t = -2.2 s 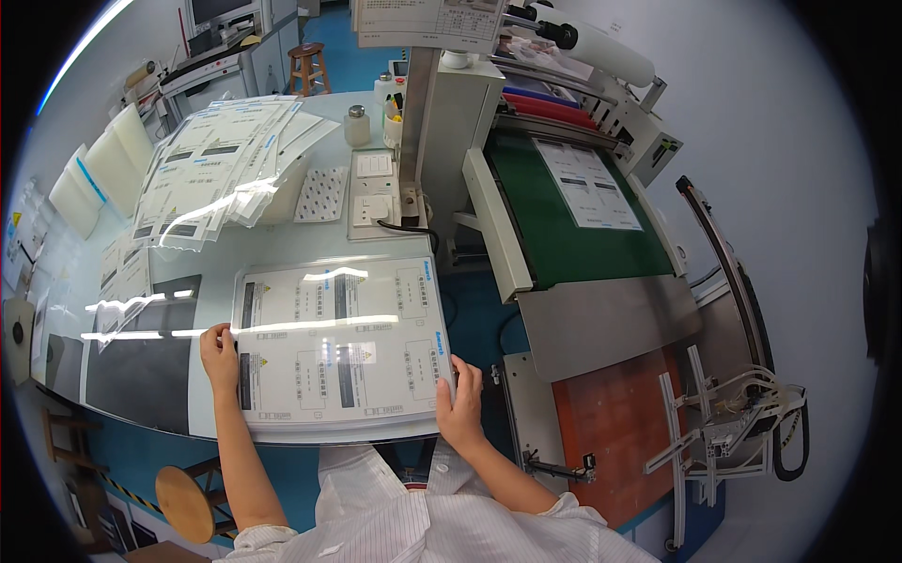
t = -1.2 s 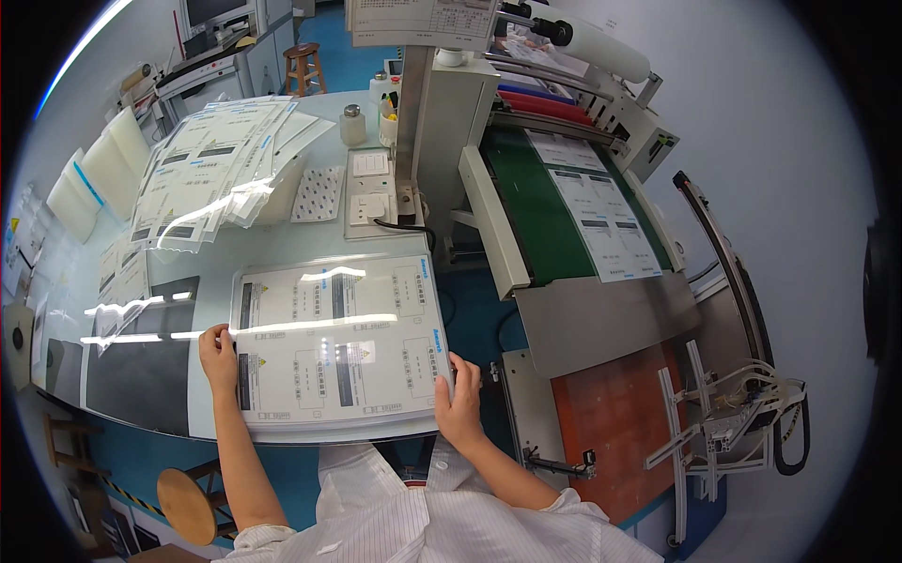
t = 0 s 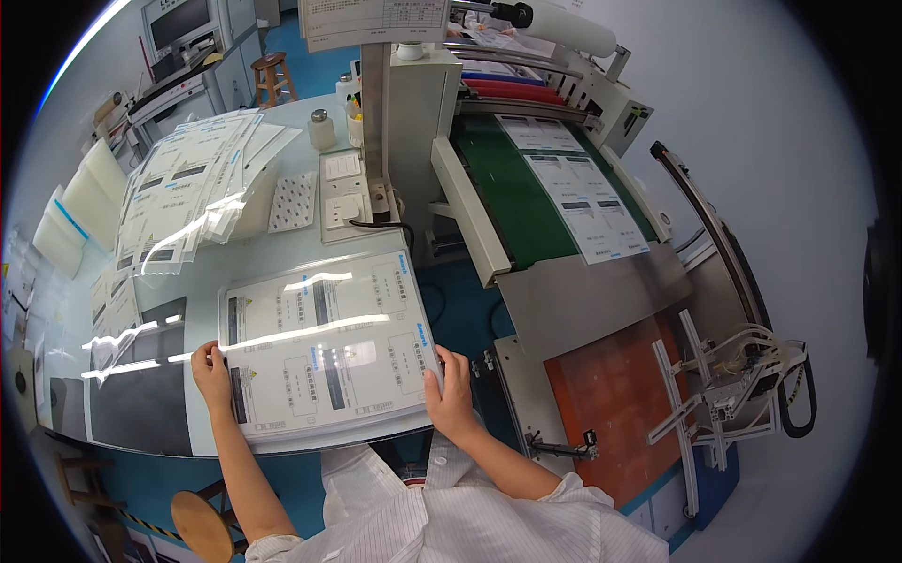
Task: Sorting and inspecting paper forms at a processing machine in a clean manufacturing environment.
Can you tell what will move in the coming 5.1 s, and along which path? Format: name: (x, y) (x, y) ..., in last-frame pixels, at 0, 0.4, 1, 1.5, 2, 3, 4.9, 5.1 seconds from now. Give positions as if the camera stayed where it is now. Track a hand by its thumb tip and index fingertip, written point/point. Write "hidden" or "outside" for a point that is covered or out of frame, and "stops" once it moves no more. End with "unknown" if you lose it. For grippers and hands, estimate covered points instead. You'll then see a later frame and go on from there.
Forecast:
long double laminated label sheet: (567, 172) (567, 172) (567, 172) (567, 172) (567, 172) (591, 206) (160, 367) (93, 402)
left hand: (213, 348)/(214, 343) (213, 348)/(214, 343) (213, 348)/(213, 343) (212, 346)/(213, 341) (209, 347)/(210, 342) (216, 347)/(217, 343) (98, 519)/(75, 500) unknown
right hand: (430, 372)/(441, 349) (429, 373)/(440, 349) (428, 374)/(441, 349) (429, 372)/(441, 349) (601, 326)/(617, 321) (688, 238)/(682, 243) unknown

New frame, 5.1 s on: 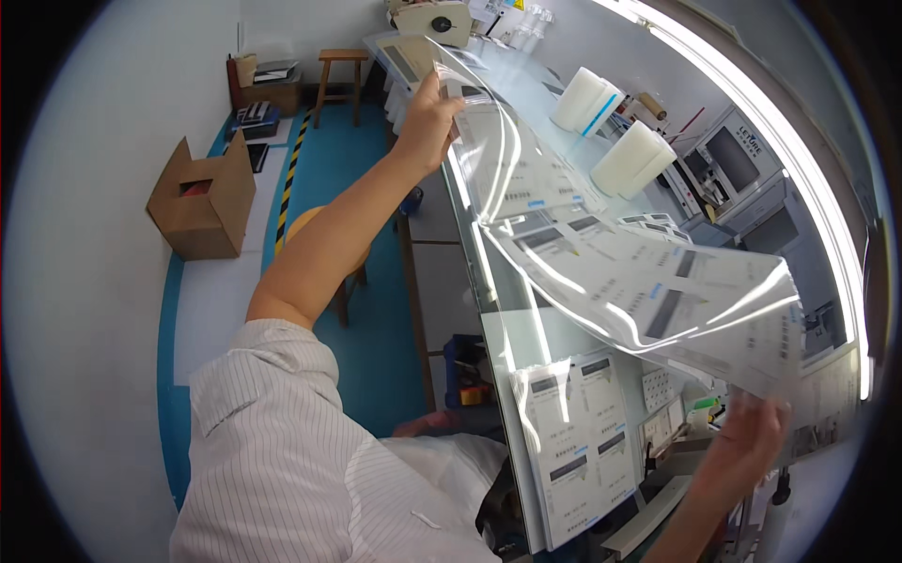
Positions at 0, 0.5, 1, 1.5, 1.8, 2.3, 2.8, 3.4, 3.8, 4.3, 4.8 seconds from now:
long double laminated label sheet: (571, 225) (487, 211) (479, 223) stops
left hand: (463, 97)/(463, 66) (430, 130)/(430, 136) (406, 159)/(406, 165) (429, 209)/(433, 201) (553, 333)/(558, 334) (537, 338)/(542, 335) (538, 338)/(542, 334) (557, 358)/(559, 354) stops
right hand: (769, 414)/(776, 388) (505, 354)/(507, 356) (491, 363)/(496, 363) (545, 460)/(548, 447) (573, 511)/(596, 504) (556, 519)/(573, 528) (556, 516)/(572, 522) (561, 528)/(576, 528) stops

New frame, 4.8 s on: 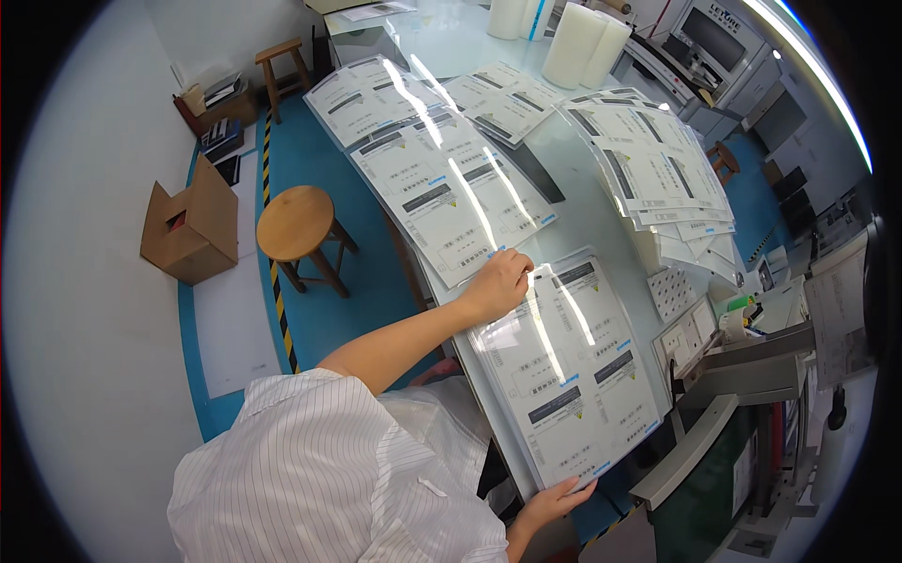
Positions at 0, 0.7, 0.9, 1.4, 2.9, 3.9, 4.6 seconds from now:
laminated label sheet: (743, 476) (743, 476) (743, 476) (743, 476) (743, 476) (743, 476) (685, 550)
left hand: (524, 276)/(529, 270) (508, 266)/(516, 259) stops
right hand: (576, 480)/(595, 478) (564, 474)/(584, 476) (564, 476)/(586, 479) (565, 474)/(584, 477) (565, 472)/(586, 475) outside outside

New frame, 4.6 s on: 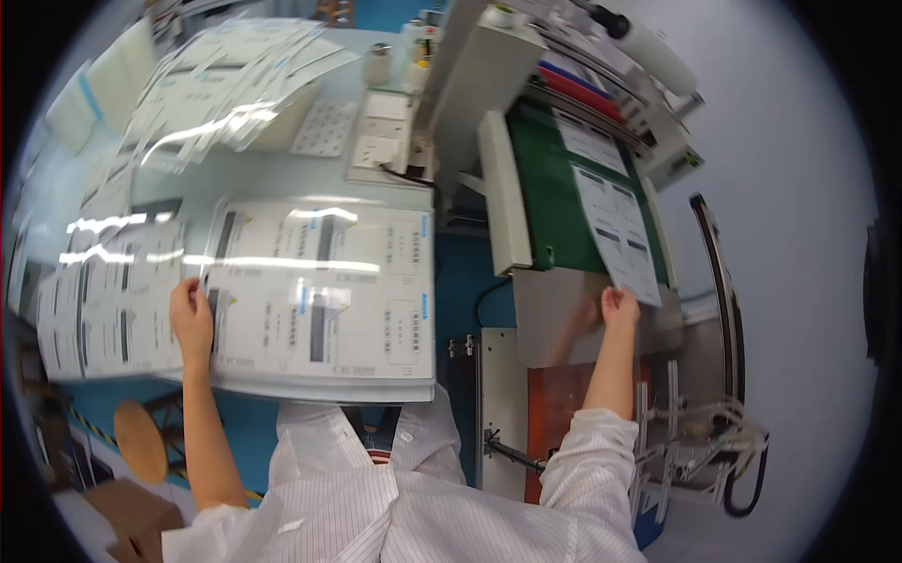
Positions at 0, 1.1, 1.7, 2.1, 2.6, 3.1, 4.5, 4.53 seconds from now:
laminated label sheet: (617, 232) (254, 335) (310, 314) (311, 303) (256, 290) (174, 84) (210, 82) (210, 82)
laminated label sheet: (591, 144) (591, 144) (591, 144) (591, 144) (591, 144) (591, 144) (622, 237) (622, 241)
left hand: (197, 291)/(195, 281) (198, 315)/(201, 298) (192, 319)/(194, 305) (190, 312)/(191, 300) (192, 343)/(185, 301) (136, 159)/(131, 155) (236, 289)/(226, 263) (235, 289)/(225, 263)
right hand: (625, 286)/(619, 288) (451, 351)/(450, 355) (448, 356)/(443, 361) (444, 351)/(439, 350) (476, 343)/(468, 339) (439, 349)/(435, 332) (611, 281)/(607, 286) (614, 282)/(611, 287)

